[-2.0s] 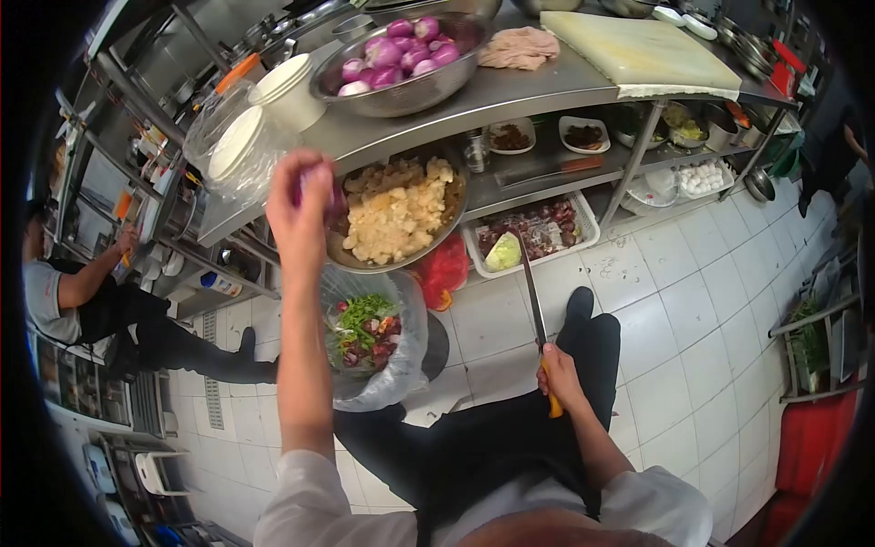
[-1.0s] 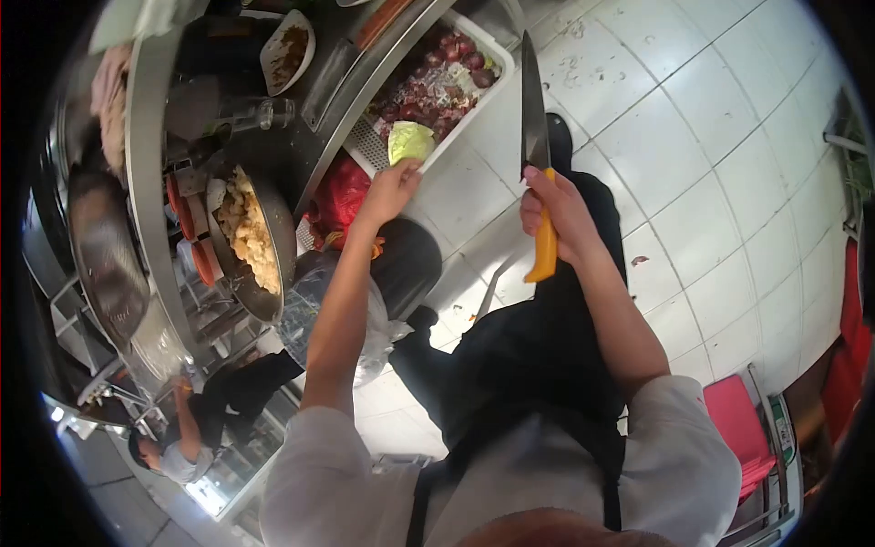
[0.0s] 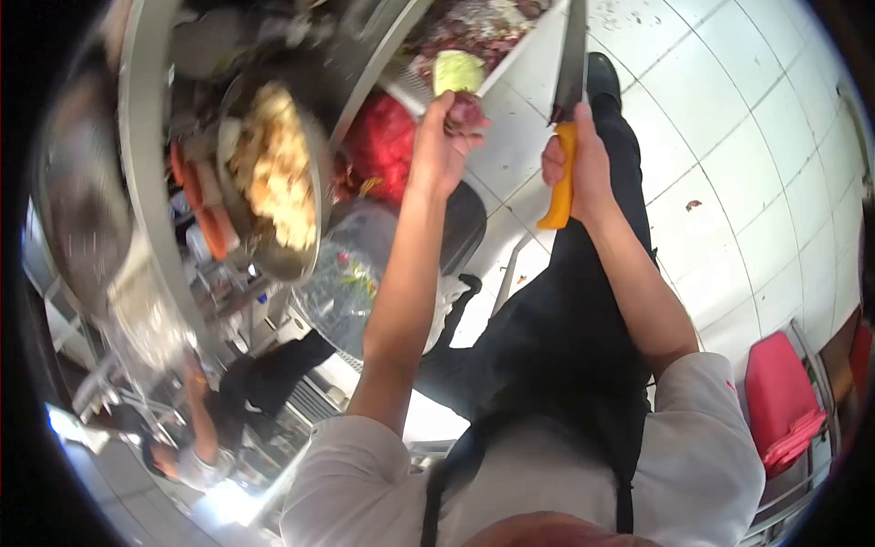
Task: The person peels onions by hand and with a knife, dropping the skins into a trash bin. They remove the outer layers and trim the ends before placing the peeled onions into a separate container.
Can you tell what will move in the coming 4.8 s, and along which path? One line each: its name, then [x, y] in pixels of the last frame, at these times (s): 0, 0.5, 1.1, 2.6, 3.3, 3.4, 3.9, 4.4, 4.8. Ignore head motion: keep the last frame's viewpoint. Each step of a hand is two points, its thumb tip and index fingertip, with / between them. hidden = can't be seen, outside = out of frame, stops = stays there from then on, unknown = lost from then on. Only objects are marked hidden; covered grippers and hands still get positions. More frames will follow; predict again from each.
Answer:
yellow-handled chef's knife: [567, 103] [386, 331] [326, 382] [314, 359] [334, 349] [345, 344] [340, 355] [327, 371] [329, 372]
red onion: [463, 114] [356, 342] [348, 362] [342, 367] [337, 351] [338, 349] [348, 348] [346, 346] [340, 355]
left hand: [443, 94]/[466, 99] [330, 339]/[348, 325] [332, 356]/[341, 357] [323, 365]/[334, 360] [320, 350]/[330, 339] [318, 348]/[332, 338] [329, 344]/[344, 339] [330, 342]/[339, 342] [323, 353]/[333, 351]
right hand: [583, 106]/[562, 141] [396, 363]/[398, 318] [364, 397]/[346, 374] [339, 381]/[346, 365] [342, 368]/[362, 354] [352, 363]/[370, 345] [356, 376]/[357, 345] [354, 391]/[348, 362] [357, 392]/[352, 362]

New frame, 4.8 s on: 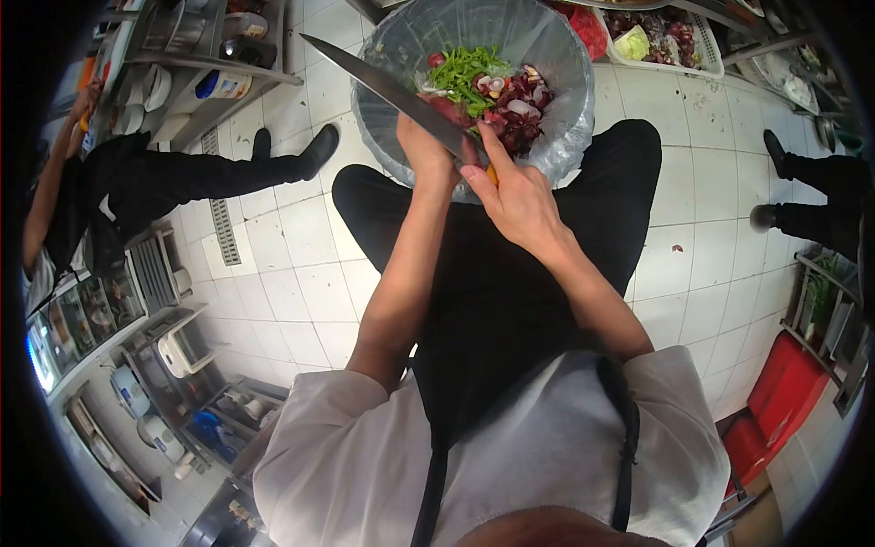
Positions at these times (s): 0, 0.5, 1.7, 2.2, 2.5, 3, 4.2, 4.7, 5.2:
yellow-handled chef's knife: [427, 116] [439, 98] [433, 74] [458, 94] [518, 91] [450, 76] [407, 117] [445, 91] [478, 98]
left hand: [417, 95]/[438, 103] [426, 97]/[452, 105] [410, 95]/[445, 107] [412, 103]/[449, 110] [428, 110]/[445, 106] [451, 135]/[448, 97] [438, 127]/[439, 95] [446, 140]/[441, 97] [442, 150]/[446, 99]
right hand: [467, 173]/[491, 126] [469, 151]/[487, 114] [477, 148]/[485, 109] [481, 138]/[481, 108] [518, 116]/[528, 101] [494, 151]/[510, 112] [462, 183]/[480, 117] [479, 156]/[480, 116] [500, 140]/[483, 122]

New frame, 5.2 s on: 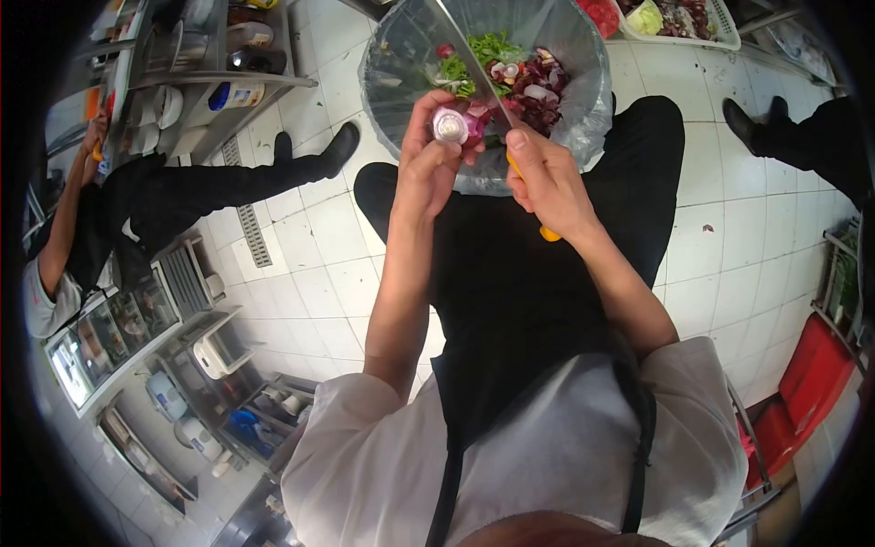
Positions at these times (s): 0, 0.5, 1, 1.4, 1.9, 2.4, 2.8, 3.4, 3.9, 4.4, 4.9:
yellow-handled chef's knife: [485, 90] [457, 82] [549, 73] [459, 93] [416, 117] [438, 103] [428, 115] [428, 113] [497, 85] [428, 125] [414, 134]
left hand: [454, 148]/[453, 95] [463, 131]/[462, 92] [440, 145]/[439, 101] [451, 134]/[443, 98] [425, 123]/[432, 102] [446, 132]/[441, 112] [444, 131]/[450, 115] [444, 130]/[458, 114] [451, 135]/[455, 114] [436, 125]/[454, 112] [442, 132]/[457, 117]
right hand: [512, 134]/[495, 115] [505, 146]/[504, 110] [545, 110]/[539, 92] [493, 152]/[511, 111] [476, 181]/[490, 119] [490, 163]/[503, 109] [480, 173]/[490, 121] [489, 171]/[499, 118] [515, 131]/[528, 97] [483, 182]/[490, 128] [481, 186]/[486, 129]

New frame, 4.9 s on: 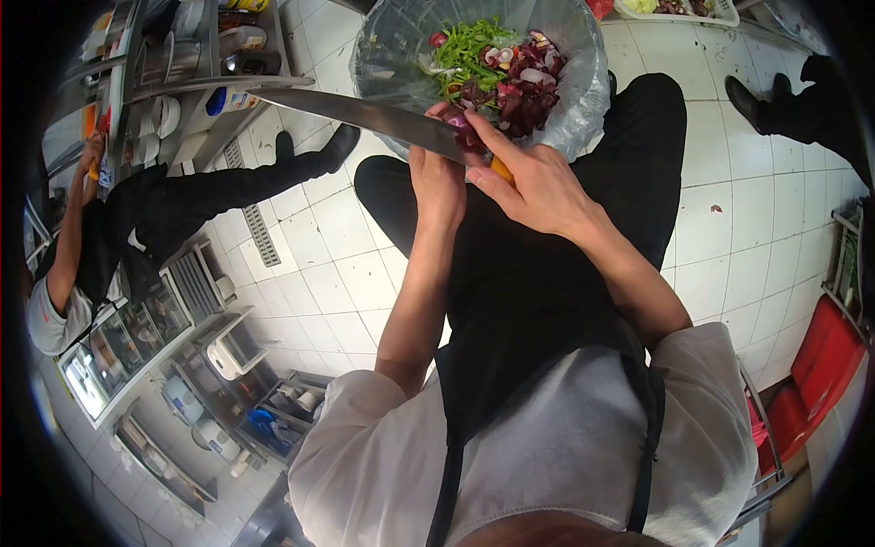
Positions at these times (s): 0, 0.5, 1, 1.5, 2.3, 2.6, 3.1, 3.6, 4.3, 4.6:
yellow-handled chef's knife: [403, 126] [501, 79] [481, 95] [477, 91] [494, 73] [487, 84] [501, 77] [512, 62] [489, 81] [504, 65]
red onion: [457, 127] [463, 144] [464, 152] [462, 148] [456, 139] [455, 140] [456, 142] [453, 156] [460, 148] [459, 152]
left hand: [433, 122]/[448, 106] [442, 128]/[464, 112] [456, 133]/[472, 120] [475, 141]/[475, 126] [462, 132]/[468, 115] [452, 131]/[462, 115] [454, 134]/[458, 116] [436, 154]/[452, 128] [475, 152]/[467, 124] [467, 163]/[464, 125]
right hand: [475, 174]/[477, 116] [517, 110]/[529, 76] [486, 146]/[508, 92] [491, 139]/[496, 83] [492, 121]/[498, 63] [479, 135]/[491, 67] [477, 139]/[499, 74] [490, 122]/[497, 86] [474, 148]/[490, 70] [488, 130]/[495, 67]

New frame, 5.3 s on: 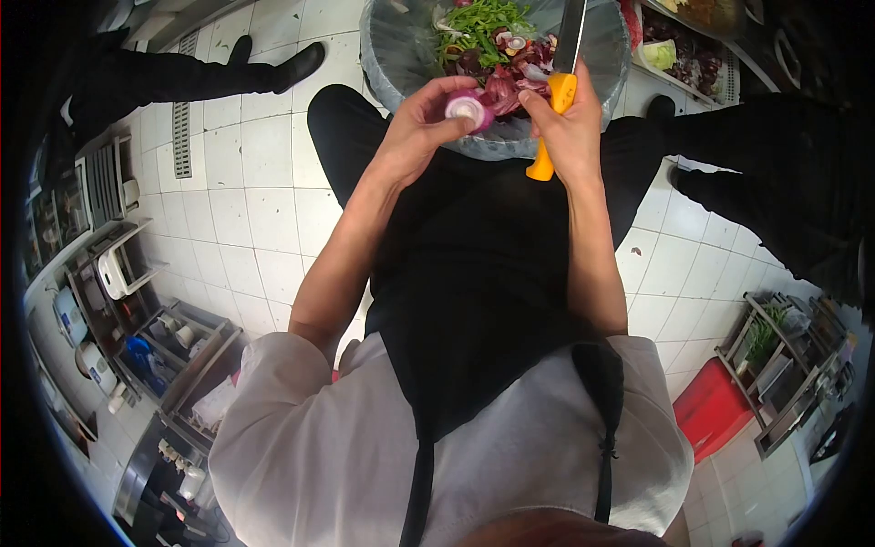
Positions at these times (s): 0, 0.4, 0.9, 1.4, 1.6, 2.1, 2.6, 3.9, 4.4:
yellow-handled chef's knife: [567, 49] [585, 43] [517, 60] [531, 88] [530, 86] [496, 70] [533, 63] [546, 75] [533, 86]
red onion: [469, 111] [459, 126] [453, 110] [448, 113] [441, 105] [460, 128] [489, 98] [511, 93] [495, 91]
left hand: [472, 122]/[474, 85] [455, 138]/[467, 96] [436, 88]/[469, 96] [465, 111]/[459, 88] [477, 115]/[457, 86] [473, 136]/[465, 88] [475, 104]/[474, 68] [490, 104]/[497, 72] [450, 96]/[443, 107]
right hand: [525, 96]/[552, 49] [543, 81]/[579, 36] [516, 114]/[552, 74] [527, 119]/[545, 99] [527, 121]/[544, 102] [457, 109]/[492, 78] [517, 77]/[504, 88] [538, 86]/[528, 98] [525, 87]/[515, 99]

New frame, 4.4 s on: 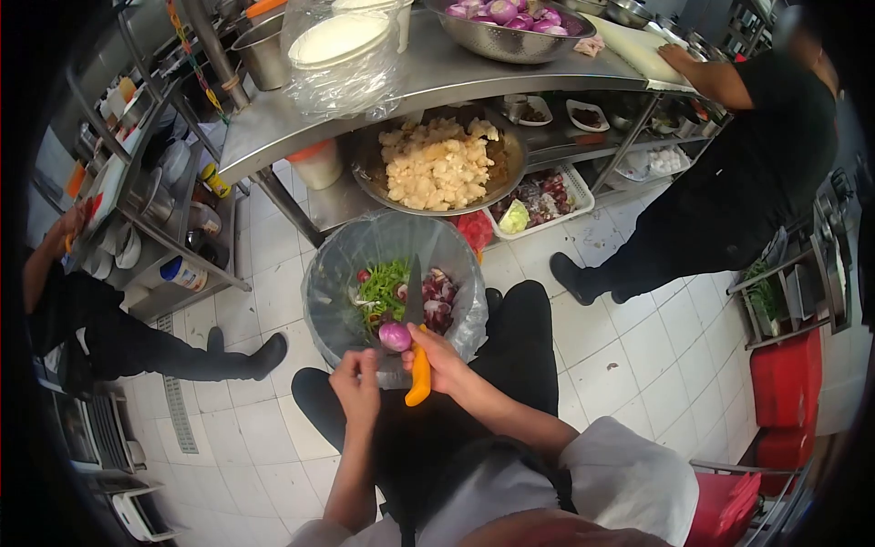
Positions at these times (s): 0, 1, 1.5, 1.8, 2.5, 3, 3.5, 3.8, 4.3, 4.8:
yellow-handled chef's knife: [414, 321] [403, 310] [389, 342] [420, 335] [496, 302] [533, 284] [522, 289] [515, 291] [502, 296] [444, 314]
red onion: [395, 336] [421, 338] [419, 354] [443, 348] hidden hidden hidden hidden hidden hidden
unpeeled red onion: hidden hidden hidden hidden hidden hidden hidden hidden [589, 228] [396, 305]
left hand: [370, 351]/[370, 359] [412, 301]/[429, 319] [393, 330]/[415, 337] [416, 326]/[429, 327] unknown
right hand: [409, 325]/[410, 335] [455, 337]/[437, 311] [442, 291]/[435, 263] [474, 335]/[460, 309] unknown

